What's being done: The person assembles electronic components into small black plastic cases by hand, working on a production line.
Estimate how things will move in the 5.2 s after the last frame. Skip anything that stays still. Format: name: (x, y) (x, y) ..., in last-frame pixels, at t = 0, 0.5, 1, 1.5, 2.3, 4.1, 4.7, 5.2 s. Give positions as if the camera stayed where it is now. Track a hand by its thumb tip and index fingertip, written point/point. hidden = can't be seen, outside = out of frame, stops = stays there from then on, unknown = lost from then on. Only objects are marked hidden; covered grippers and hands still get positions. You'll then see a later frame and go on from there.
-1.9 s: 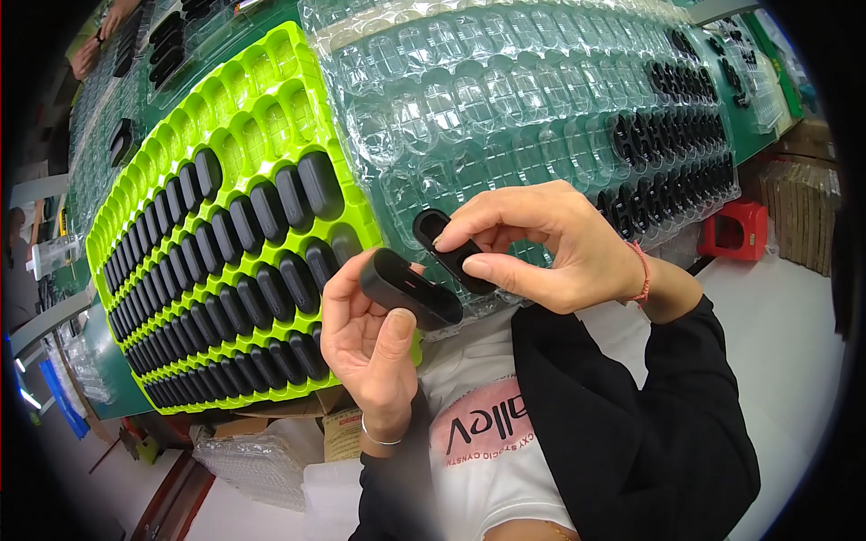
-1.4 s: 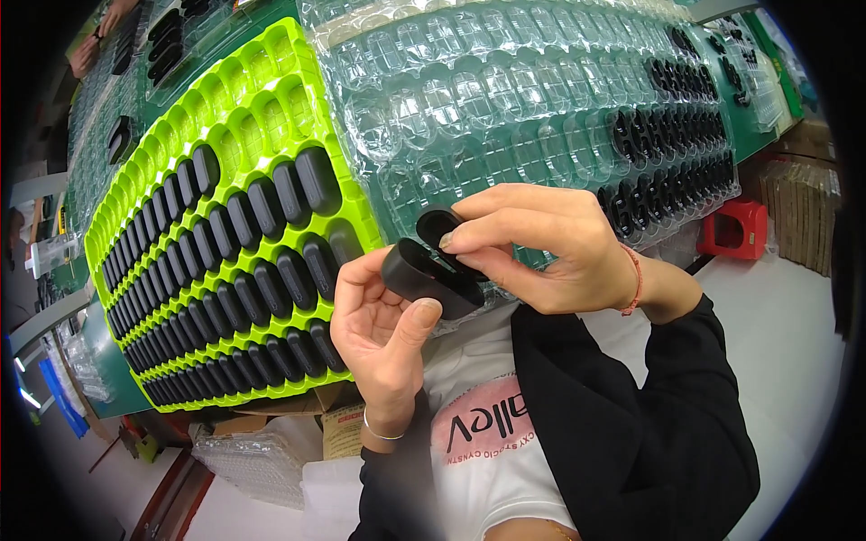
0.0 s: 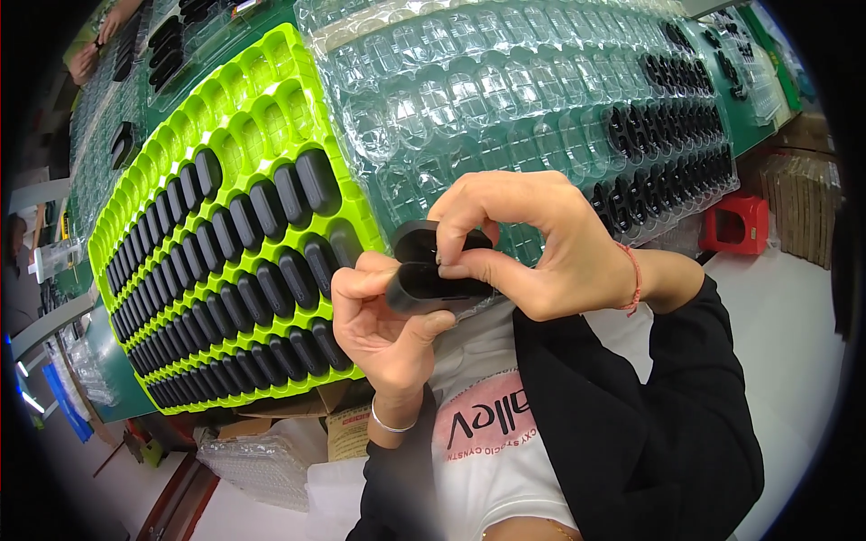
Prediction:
black plastic case body: (436, 289) (419, 287) (408, 254) outside hidden hidden hidden hidden
black oval case lid: (440, 243) (418, 243) (415, 208) outside hidden hidden hidden hidden
black plastic case body: hidden hidden (103, 275) (103, 275) (120, 277) (425, 267) (425, 270) (408, 273)
black oval case lid: (617, 131) (617, 131) (617, 131) (617, 131) hidden (462, 228) stops
left hand: (458, 316)/(386, 282) (415, 323)/(380, 256) (439, 280)/(379, 245) (379, 312)/(324, 282) (123, 282)/(115, 283) (444, 299)/(388, 238) (444, 304)/(394, 245) (413, 304)/(373, 246)
right hand: (463, 267)/(458, 252) (447, 257)/(425, 252) (465, 263)/(431, 244) outside (579, 79)/(567, 65) (481, 262)/(463, 230) (477, 271)/(457, 240) (477, 249)/(455, 231)

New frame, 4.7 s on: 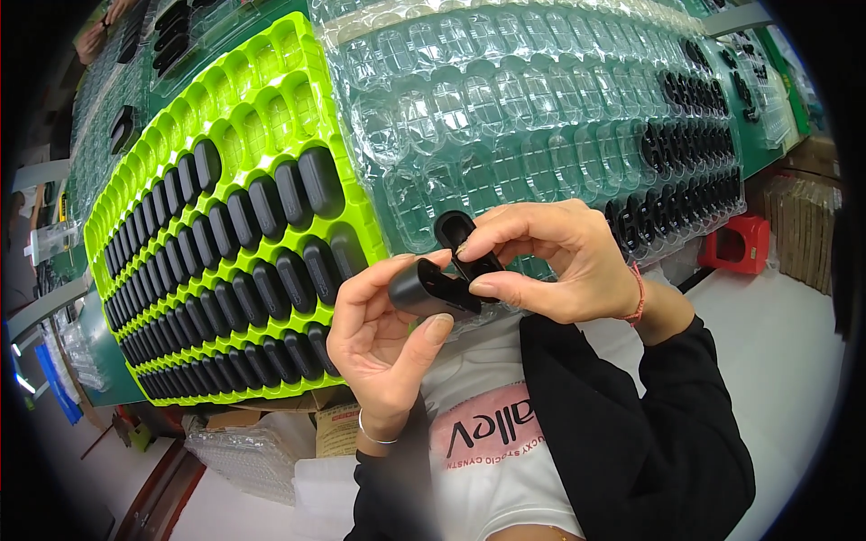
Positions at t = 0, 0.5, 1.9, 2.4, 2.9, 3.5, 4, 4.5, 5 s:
black plastic case body: (432, 289) (412, 290) (452, 297) (438, 301) (418, 258) outside outside hidden hidden
black oval case lid: (467, 248) (465, 247) (466, 251) (453, 257) (427, 215) outside outside hidden hidden
black plastic case body: hidden hidden hidden hidden (106, 267) (106, 267) (106, 267) (106, 267) (191, 326)
left hand: (447, 322)/(398, 257) (415, 320)/(376, 256) (466, 324)/(416, 275) (424, 333)/(402, 259) (437, 283)/(387, 252) (353, 347)/(320, 324) (240, 324)/(217, 310) (117, 277)/(112, 279) (205, 343)/(150, 326)
right hand: (484, 289)/(466, 256) (485, 267)/(463, 247) (494, 260)/(478, 254) (471, 280)/(466, 269) (476, 262)/(454, 228) outside outside (613, 44)/(603, 35) (644, 151)/(657, 152)

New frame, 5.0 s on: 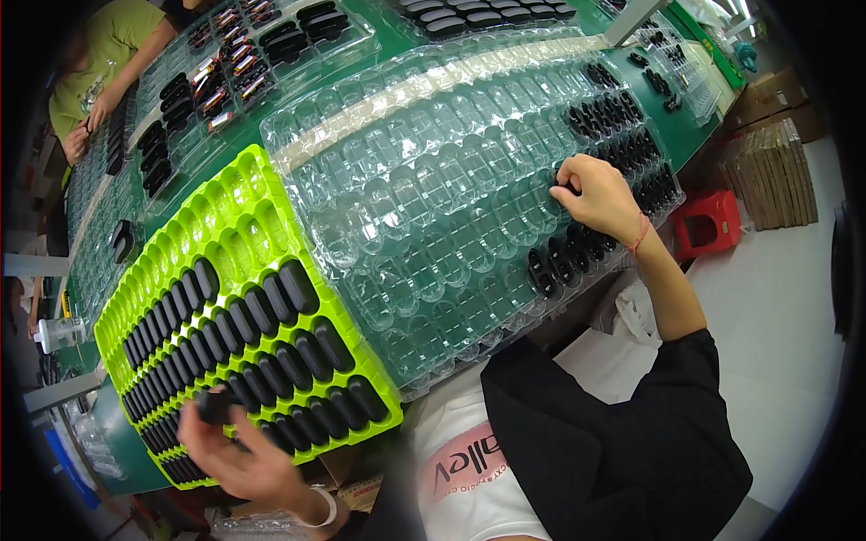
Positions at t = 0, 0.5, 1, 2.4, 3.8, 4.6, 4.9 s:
black plastic case body: (216, 406) (402, 357) (397, 342) (405, 368) (343, 25) (326, 36) hidden
black oval case lid: (571, 187) (430, 259) (405, 302) (398, 335) (334, 12) (319, 26) hidden
left hand: (229, 418)/(185, 405) (406, 375)/(369, 331) (399, 360)/(361, 327) (408, 391)/(369, 357) (320, 407)/(301, 394) (154, 391)/(151, 385) (131, 367)/(119, 358)
right hand: (559, 190)/(571, 186) (454, 239)/(427, 244) (427, 308)/(411, 296) (432, 334)/(409, 337) (354, 19)/(348, 18) (365, 38)/(357, 33) (521, 111)/(511, 101)

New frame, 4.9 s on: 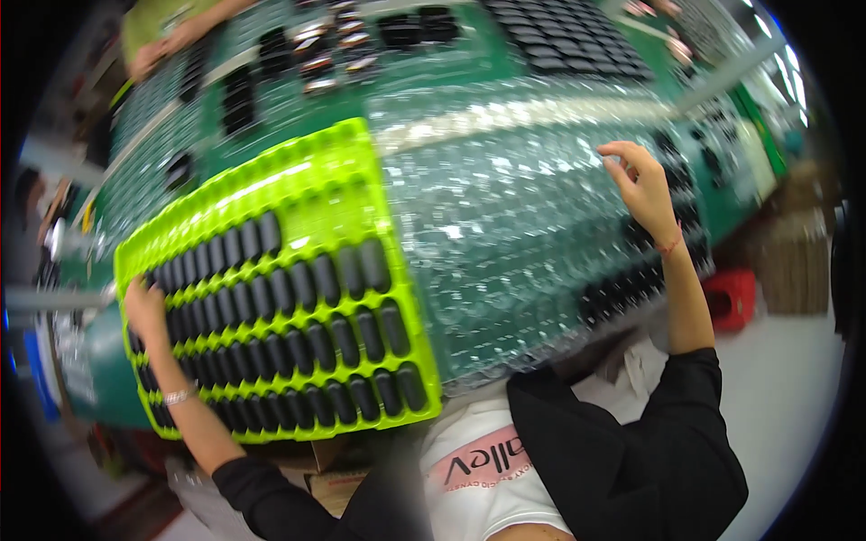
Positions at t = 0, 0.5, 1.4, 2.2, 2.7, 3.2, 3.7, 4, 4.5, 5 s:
black plastic case body: (150, 283) (368, 369) (447, 346) (452, 346) (455, 346) (448, 346) (463, 342) (462, 344) (459, 345) (466, 364)
black oval case lid: (636, 234) (650, 243) (485, 322) (488, 325) (485, 327) (486, 320) (490, 317) (489, 316) (487, 316) (488, 331)
left hand: (151, 286)/(141, 274) (391, 379)/(368, 352) (462, 368)/(431, 325) unknown
right hand: (611, 167)/(604, 155) (635, 239)/(644, 240) (493, 350)/(482, 323) (492, 352)/(486, 326) (493, 354)/(483, 326) (498, 331)/(486, 316) (501, 329)/(491, 320) (500, 335)/(491, 324) (501, 334)/(489, 323) (503, 345)/(496, 340)

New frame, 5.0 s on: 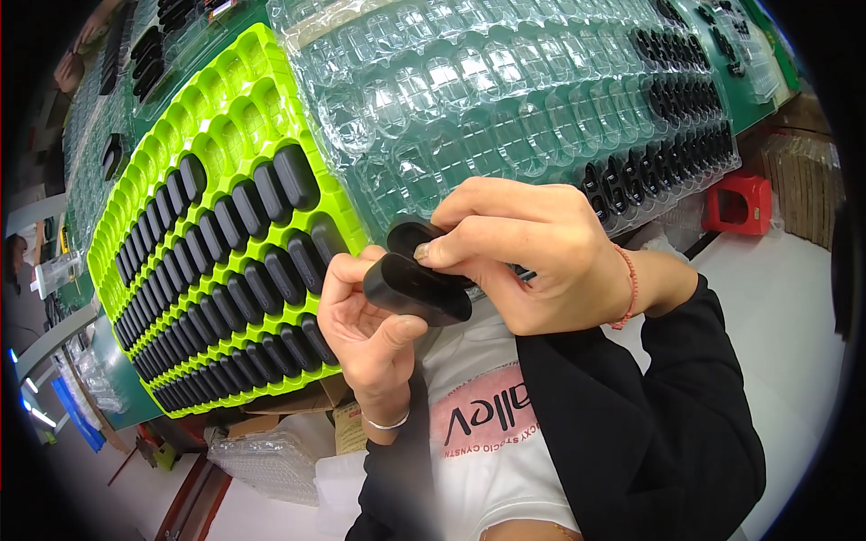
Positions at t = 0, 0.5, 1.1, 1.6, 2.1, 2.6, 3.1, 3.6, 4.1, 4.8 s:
black plastic case body: (415, 291) (406, 275) (302, 164) outside outside outside outside hidden hidden hidden
black oval case lid: (419, 242) (407, 231) (288, 125) outside outside outside outside hidden hidden hidden
black plastic case body: (123, 270) (123, 270) (123, 270) (123, 270) (123, 270) (96, 279) (241, 336) (387, 267) (377, 266) (373, 254)
black oval case lid: hidden (642, 32) (642, 32) (646, 38) (649, 42) (651, 45) (652, 42) (486, 100) (392, 224) (392, 220)
left hand: (428, 323)/(378, 277) (437, 300)/(378, 269) (356, 281)/(309, 250) (314, 333)/(301, 344) (123, 292)/(115, 289) (107, 288)/(90, 281) (258, 346)/(204, 341) (401, 299)/(344, 240) (386, 293)/(337, 247) (384, 278)/(337, 240)
right hand: (464, 256)/(446, 251) (431, 250)/(411, 229) (380, 154)/(354, 137) outside outside (656, 49)/(661, 50) (639, 49)/(651, 51) (521, 104)/(470, 105) (429, 257)/(398, 220) (424, 256)/(397, 219)

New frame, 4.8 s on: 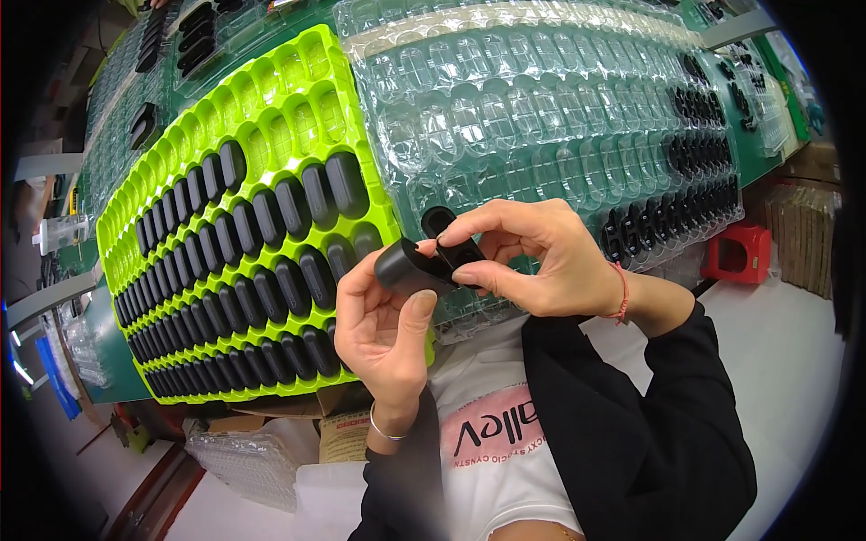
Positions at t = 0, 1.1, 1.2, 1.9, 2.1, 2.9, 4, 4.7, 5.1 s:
black plastic case body: (411, 270) (443, 279) (446, 284) (443, 295) (407, 274) (363, 267) (340, 319) (385, 320) (375, 306)
black oval case lid: (453, 242) (457, 246) (457, 251) (446, 252) (402, 236) (336, 222) (303, 292) (380, 279) (364, 271)
black electronic insert with battery: hidden hidden hidden hidden outside outside outside (440, 68) (446, 83)
left hand: (429, 294)/(386, 252) (456, 307)/(411, 260) (457, 310)/(412, 263) (454, 326)/(410, 277) (429, 304)/(371, 260) (397, 269)/(303, 248) (390, 326)/(281, 317) (439, 330)/(324, 299) (430, 312)/(309, 291)
right hand: (468, 278)/(448, 241) (492, 262)/(470, 256) (492, 264)/(471, 257) (473, 269)/(453, 255) (469, 296)/(443, 268) (391, 282)/(367, 261) outside (451, 54)/(437, 58) (446, 87)/(459, 76)

